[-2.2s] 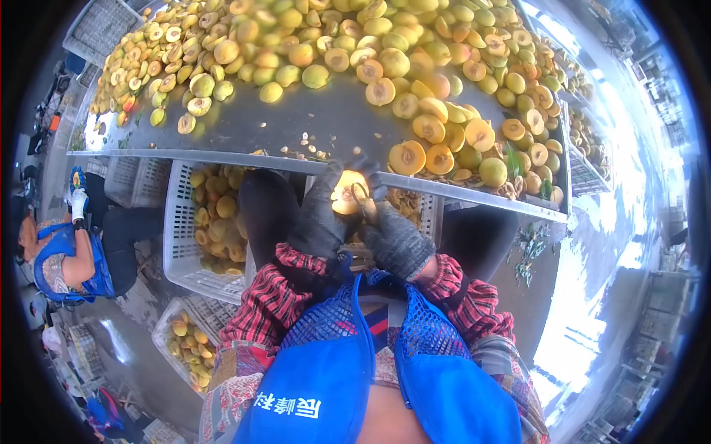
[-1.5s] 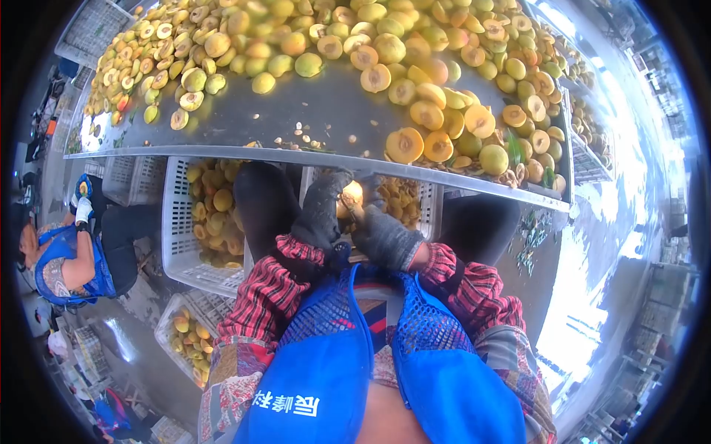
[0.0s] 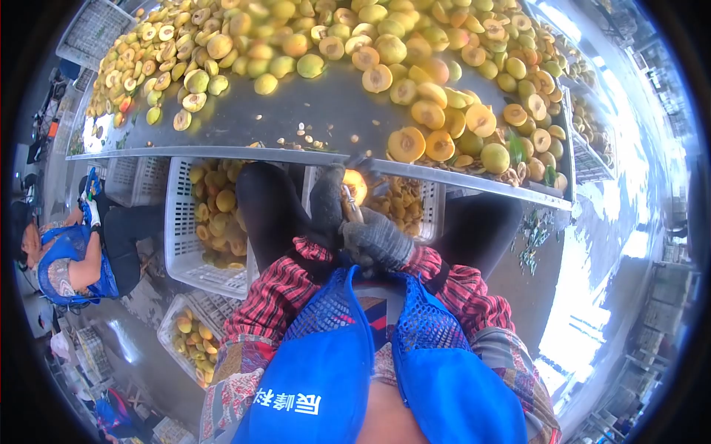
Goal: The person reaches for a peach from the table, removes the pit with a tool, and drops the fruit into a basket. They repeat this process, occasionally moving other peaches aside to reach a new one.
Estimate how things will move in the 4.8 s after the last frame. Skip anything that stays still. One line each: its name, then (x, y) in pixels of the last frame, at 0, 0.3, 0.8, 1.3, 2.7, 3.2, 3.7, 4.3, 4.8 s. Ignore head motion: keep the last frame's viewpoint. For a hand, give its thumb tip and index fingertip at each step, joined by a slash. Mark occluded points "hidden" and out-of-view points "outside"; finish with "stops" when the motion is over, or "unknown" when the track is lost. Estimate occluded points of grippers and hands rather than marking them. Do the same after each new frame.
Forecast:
wooden-handled pitting knife: (352, 208) (353, 208) (370, 205) (381, 205) (370, 191) (360, 192) (353, 208) (346, 208) (349, 201)
yellow peach half: (377, 78) (377, 78) (377, 78) (387, 75) (349, 181) (351, 181) (352, 193) (345, 188) (349, 181)
left hand: (337, 162)/(362, 157) (335, 168)/(361, 158) (218, 163)/(217, 153) (387, 76)/(376, 74) (336, 166)/(353, 163) (332, 156)/(358, 154) (348, 196)/(356, 176) (330, 171)/(346, 171) (335, 170)/(352, 169)
right hand: (343, 230)/(340, 231) (349, 229)/(348, 234) (369, 228)/(361, 223) (383, 230)/(388, 222) (369, 219)/(372, 204) (362, 224)/(354, 178) (357, 236)/(358, 229) (345, 233)/(348, 247) (357, 222)/(344, 229)

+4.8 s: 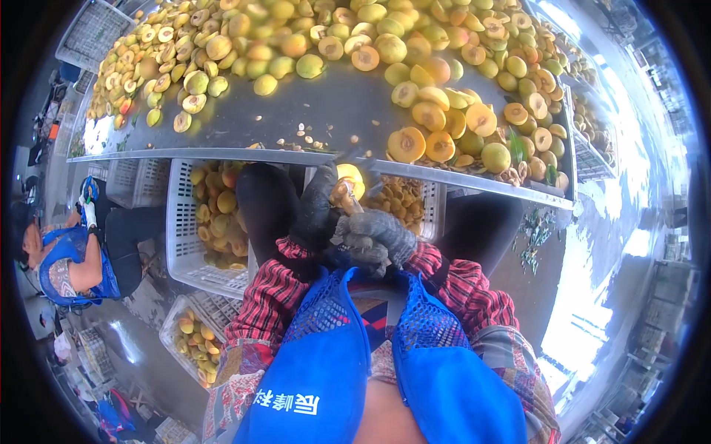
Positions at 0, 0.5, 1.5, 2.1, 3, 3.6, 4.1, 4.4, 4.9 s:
wooden-handled pitting knife: (349, 202) (346, 205) (378, 216) (454, 184) (403, 177) (377, 183) (365, 196) (359, 210) (358, 216)
yellow peach half: (349, 182) (348, 183) (247, 170) hidden hidden hidden hidden hidden hidden
orange-yellow peach half: (405, 144) (405, 144) (405, 144) (424, 150) (363, 168) (360, 177) (355, 187) (350, 202) (349, 204)
left hand: (335, 171)/(352, 170) (347, 189)/(345, 178) (245, 168)/(233, 154) (435, 153)/(426, 135) (348, 145)/(365, 137) (374, 168)/(362, 153) (356, 161)/(357, 165) (362, 203)/(363, 177) (352, 194)/(353, 185)
right hand: (357, 223)/(344, 230) (338, 238)/(339, 233) (377, 238)/(381, 232) (439, 197)/(439, 193) (400, 199)/(398, 183) (376, 209)/(372, 178) (364, 224)/(369, 213) (362, 235)/(366, 222) (360, 252)/(357, 241)

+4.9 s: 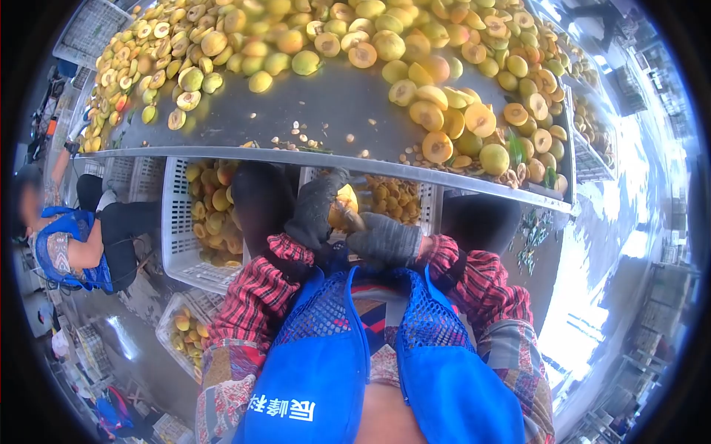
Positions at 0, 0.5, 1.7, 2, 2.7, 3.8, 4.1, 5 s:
wooden-handled pitting knife: (352, 218) (346, 205) (383, 208) (387, 199) (383, 185) (367, 187) (363, 200) (356, 193)
orange-yellow peach half: (343, 205) (344, 184) hidden hidden hidden hidden hidden hidden
yellow peach half: (362, 54) (362, 54) (373, 60) (356, 87) (357, 164) (357, 177) (357, 189) (350, 172)
left hand: (347, 195)/(348, 186) (323, 168)/(343, 168) (382, 51)/(373, 44) (364, 84)/(353, 79) (382, 161)/(378, 156) (352, 147)/(368, 153) (367, 191)/(371, 170) (335, 163)/(342, 155)
right hand: (354, 255)/(351, 243) (351, 228)/(340, 235) (382, 231)/(387, 222) (385, 225)/(384, 219) (375, 210)/(378, 200) (363, 211)/(358, 180) (371, 228)/(356, 186) (361, 217)/(348, 223)

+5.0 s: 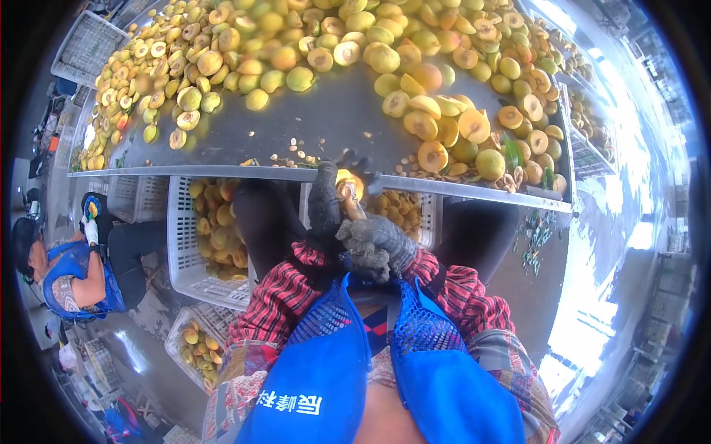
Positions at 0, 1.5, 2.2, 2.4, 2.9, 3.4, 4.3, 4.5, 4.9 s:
wooden-handled pitting knife: (352, 206) (356, 197) (364, 175) (357, 194) (356, 204) (352, 212) (340, 226) (339, 218) (357, 218)
small yellow peach half: (257, 100) (319, 172) (336, 193) (340, 199) (337, 200) (340, 203) (334, 205) (337, 196) (268, 199)
left hand: (333, 177)/(339, 169) (309, 143)/(337, 141) (346, 181)/(358, 176) (357, 188)/(350, 171) (350, 187)/(353, 186) (342, 181)/(351, 185) (329, 201)/(340, 191) (321, 186)/(338, 177) (252, 179)/(267, 165)
right hand: (358, 229)/(346, 236) (356, 230)/(359, 204) (353, 197)/(355, 190) (353, 216)/(355, 200) (360, 238)/(354, 206) (359, 241)/(342, 208) (338, 254)/(339, 253) (346, 247)/(336, 249) (360, 246)/(353, 241)

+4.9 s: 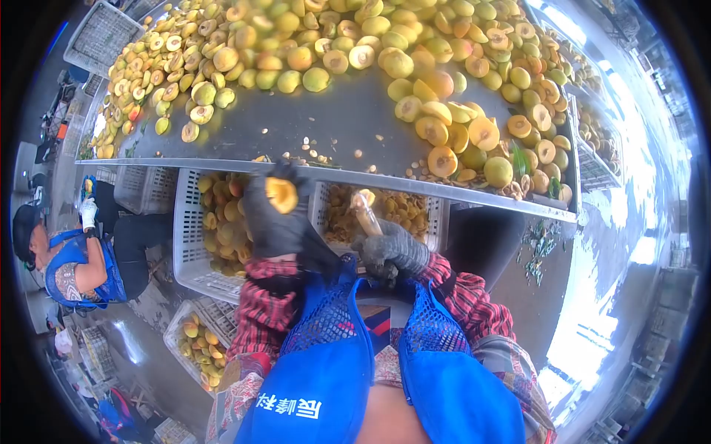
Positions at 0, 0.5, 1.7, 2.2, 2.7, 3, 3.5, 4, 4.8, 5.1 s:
wooden-handled pitting knife: (367, 218) (381, 212) (368, 191) (359, 196) (352, 205) (347, 209) (341, 214) (342, 215) (344, 225) (346, 224)
greenish-yellow peach half: (315, 79) (318, 75) (349, 183) (352, 188) (345, 192) (339, 197) (336, 200) (334, 200) (340, 214) (340, 210)
left hand: (266, 173)/(281, 161) (310, 85)/(303, 78) (350, 170)/(363, 163) (342, 165)/(360, 178) (341, 181)/(347, 177) (341, 187)/(346, 177) (331, 194)/(336, 183) (330, 187)/(335, 181) (350, 209)/(348, 194) (351, 211)/(346, 192)
right hand: (369, 244)/(362, 240) (379, 235)/(388, 222) (369, 223)/(371, 197) (357, 223)/(352, 184) (354, 236)/(343, 213) (352, 231)/(345, 218) (341, 240)/(342, 232) (343, 239)/(343, 232) (351, 250)/(352, 246) (348, 252)/(347, 251)

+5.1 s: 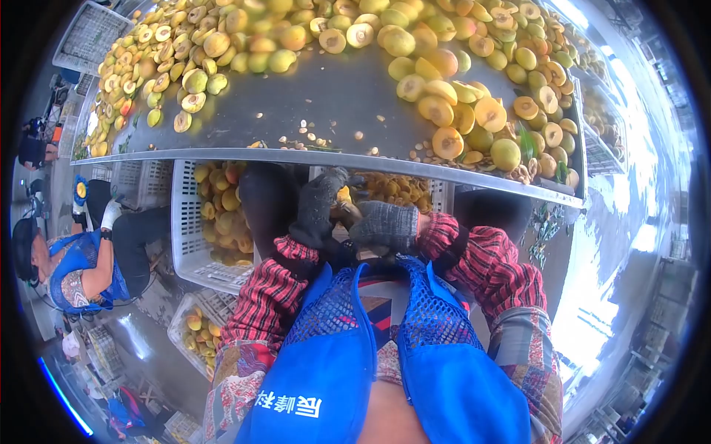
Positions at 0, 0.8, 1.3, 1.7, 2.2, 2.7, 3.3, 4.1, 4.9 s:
wooden-handled pitting knife: (349, 211) (336, 207) (336, 204) (337, 203) (369, 210) (389, 196) (409, 181) (383, 161) (362, 183)
greenish-yellow peach half: (342, 196) (337, 187) (334, 185) (341, 182) (254, 191) hidden hidden hidden hidden
yellow peach half: (282, 60) (282, 60) (282, 60) (282, 60) (282, 60) (282, 60) (303, 76) (340, 168) (351, 180)
left hand: (353, 196)/(348, 177) (324, 175)/(337, 170) (318, 163)/(342, 161) (328, 174)/(338, 162) (267, 178)/(252, 158) (240, 84)/(240, 86) (302, 72)/(307, 65) (319, 138)/(350, 134) (350, 160)/(361, 147)
right hand: (351, 241)/(351, 239) (331, 232)/(332, 237) (334, 226)/(340, 235) (335, 229)/(338, 238) (372, 236)/(364, 228) (393, 255)/(377, 240) (405, 208)/(404, 195) (373, 191)/(373, 168) (354, 212)/(345, 183)

